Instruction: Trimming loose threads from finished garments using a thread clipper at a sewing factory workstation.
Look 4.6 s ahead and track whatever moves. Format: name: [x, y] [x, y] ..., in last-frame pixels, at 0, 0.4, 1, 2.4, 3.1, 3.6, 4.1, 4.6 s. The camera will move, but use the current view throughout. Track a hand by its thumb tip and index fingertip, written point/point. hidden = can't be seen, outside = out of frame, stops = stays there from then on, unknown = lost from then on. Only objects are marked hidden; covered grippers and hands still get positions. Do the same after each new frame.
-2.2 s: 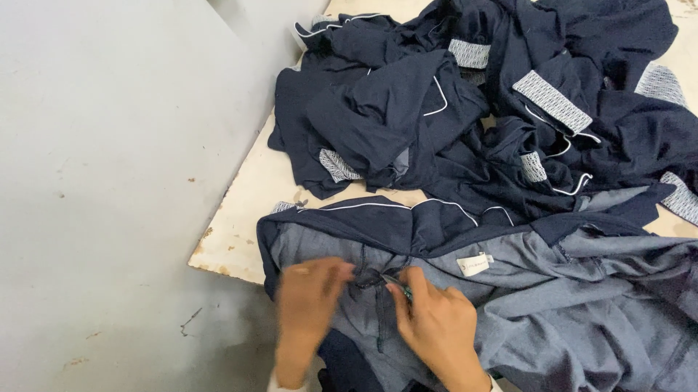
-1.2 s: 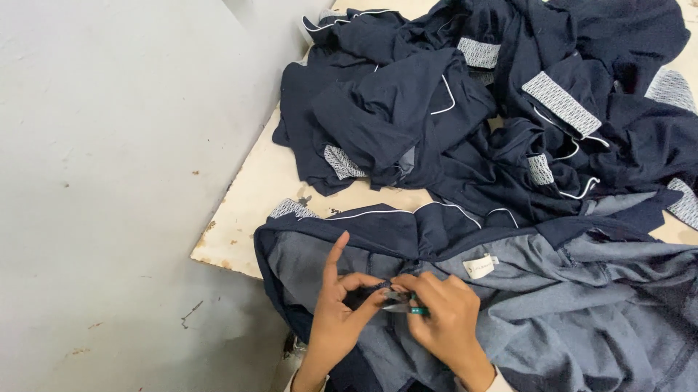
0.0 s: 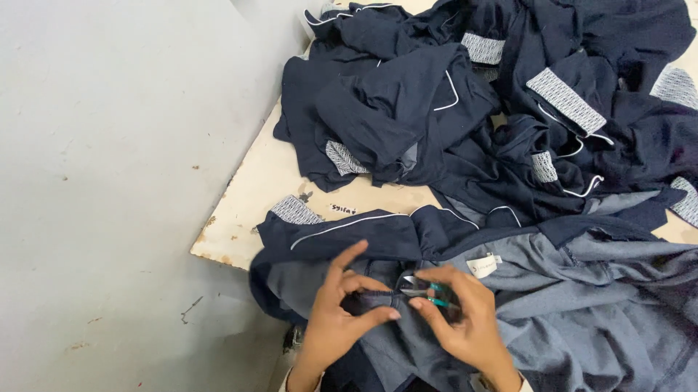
teal thread clipper: [430, 295] [436, 331] [453, 314] [557, 312] [516, 293] [519, 317] [522, 313] [513, 300]
navy shirt with white piping: [507, 299] [507, 302] [510, 308] [532, 305] [540, 283] stops
left hand: [399, 310]/[367, 241] [374, 309]/[377, 331] [368, 339]/[373, 350] [503, 275]/[486, 269] [483, 271]/[475, 241] [476, 259]/[478, 239] [491, 278]/[476, 233] [482, 279]/[477, 238]
right hand: [412, 300]/[417, 278] [402, 318]/[418, 321] [423, 304]/[408, 300] [538, 304]/[546, 286] [508, 287]/[517, 286] [498, 301]/[511, 292] [511, 297]/[527, 293] [502, 286]/[519, 295]

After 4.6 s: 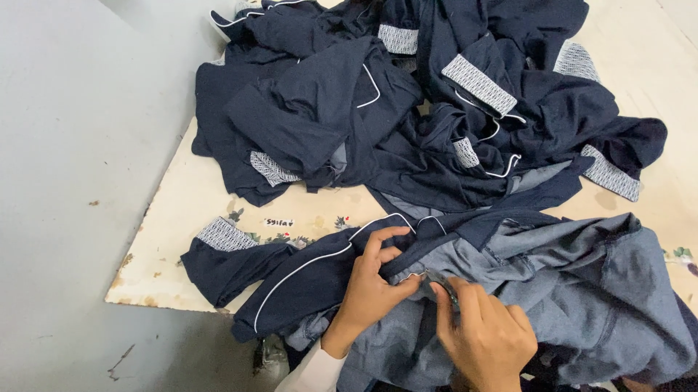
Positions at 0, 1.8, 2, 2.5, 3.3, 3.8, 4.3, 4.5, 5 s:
teal thread clipper: [448, 293] hidden [568, 297] [534, 312] [597, 230] [487, 293] [538, 367] outside [518, 312]
navy shirt with white piping: [469, 272] [537, 287] [537, 306] [542, 289] [486, 245] [488, 239] [489, 246] [476, 257] [471, 267]
left hand: [418, 276]/[409, 235] [373, 343]/[361, 337] [365, 391]/[350, 326] [360, 374]/[365, 350] [214, 220]/[239, 166] [417, 357]/[424, 323] [403, 342]/[404, 327] [400, 344]/[403, 304] [351, 315]/[392, 294]
right hand: [437, 281]/[454, 287] [661, 215]/[658, 216] [548, 298]/[532, 238] [526, 352]/[499, 279] [604, 225]/[604, 210] [491, 298]/[482, 278] [514, 333]/[512, 333] outside/[478, 386] [492, 298]/[485, 281]

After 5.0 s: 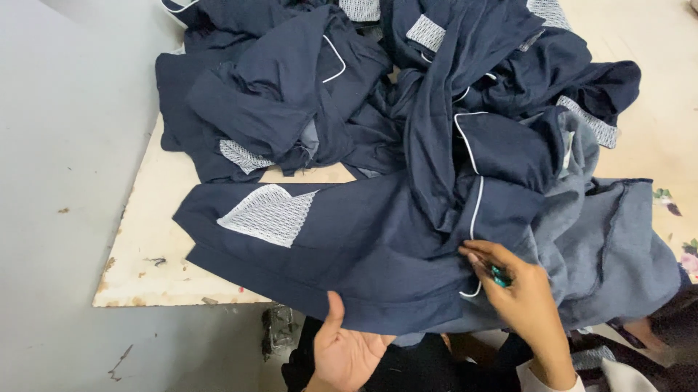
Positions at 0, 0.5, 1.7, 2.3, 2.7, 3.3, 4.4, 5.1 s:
teal thread clipper: [497, 273] [462, 331] [452, 335] [436, 328] [415, 368] [479, 301] [385, 345] [394, 307]
left hand: [332, 295]/[371, 270] [324, 304]/[361, 274] [392, 334]/[381, 321] [390, 331]/[376, 325] [388, 334]/[382, 331] [301, 288]/[286, 280] [350, 340]/[349, 292] [318, 292]/[320, 271]
right hand: [471, 262]/[465, 247] [439, 301]/[433, 292] [430, 340]/[444, 317] [416, 324]/[422, 317] [420, 342]/[401, 333] [497, 284]/[469, 271] [392, 320]/[358, 306] [391, 311]/[381, 270]

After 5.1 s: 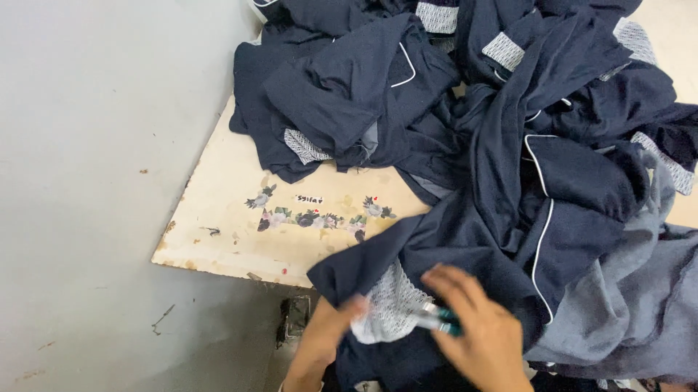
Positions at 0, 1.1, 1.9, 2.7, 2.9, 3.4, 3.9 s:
teal thread clipper: [436, 319] [473, 311] [475, 313] [521, 312] [514, 312] [558, 321] [544, 295]
navy shirt with white piping: [507, 250] [525, 254] [531, 256] [517, 251] [507, 256] [501, 248] [499, 254]
left hand: [359, 290]/[361, 270] [427, 301]/[405, 274] [429, 307]/[421, 281] [352, 247]/[358, 243] [306, 234]/[313, 222] [161, 289]/[152, 281] [318, 274]/[340, 247]
right hand: [432, 323]/[429, 280] [465, 307]/[472, 297] [459, 302]/[464, 301] [497, 306]/[515, 283] [484, 304]/[501, 287] [515, 290]/[520, 300] [526, 288]/[529, 279]

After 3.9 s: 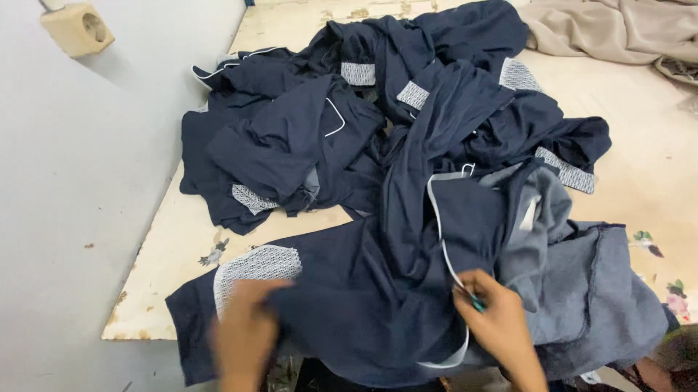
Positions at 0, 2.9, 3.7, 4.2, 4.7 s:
teal thread clipper: [472, 298] [303, 199] [454, 289] [431, 310] [465, 246]
navy shirt with white piping: [273, 147] [272, 157] [364, 268] [379, 281] [372, 275]
left hand: [263, 314]/[281, 284] [301, 319]/[326, 308] [353, 327]/[343, 298] [405, 374]/[416, 354] [398, 362]/[388, 321]
right hand: [457, 295]/[459, 286] [292, 206]/[293, 184] [435, 321]/[413, 272] [393, 329]/[394, 282] [434, 320]/[420, 294]

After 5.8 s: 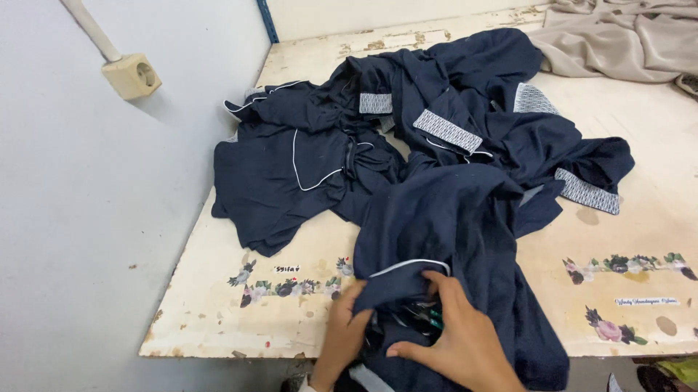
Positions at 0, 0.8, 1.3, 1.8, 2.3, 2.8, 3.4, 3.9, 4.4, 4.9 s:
teal thread clipper: [430, 315] hidden hidden hidden [459, 281] [467, 305] [419, 345] [455, 326] [441, 355] [460, 344]
navy shirt with white piping: [447, 278] [551, 314] [550, 319] [547, 327] [442, 165] [446, 182] stops
left hand: [374, 307]/[372, 286] [457, 326]/[453, 278] unknown
right hand: [394, 348]/[426, 277] [687, 369]/[685, 331] unknown

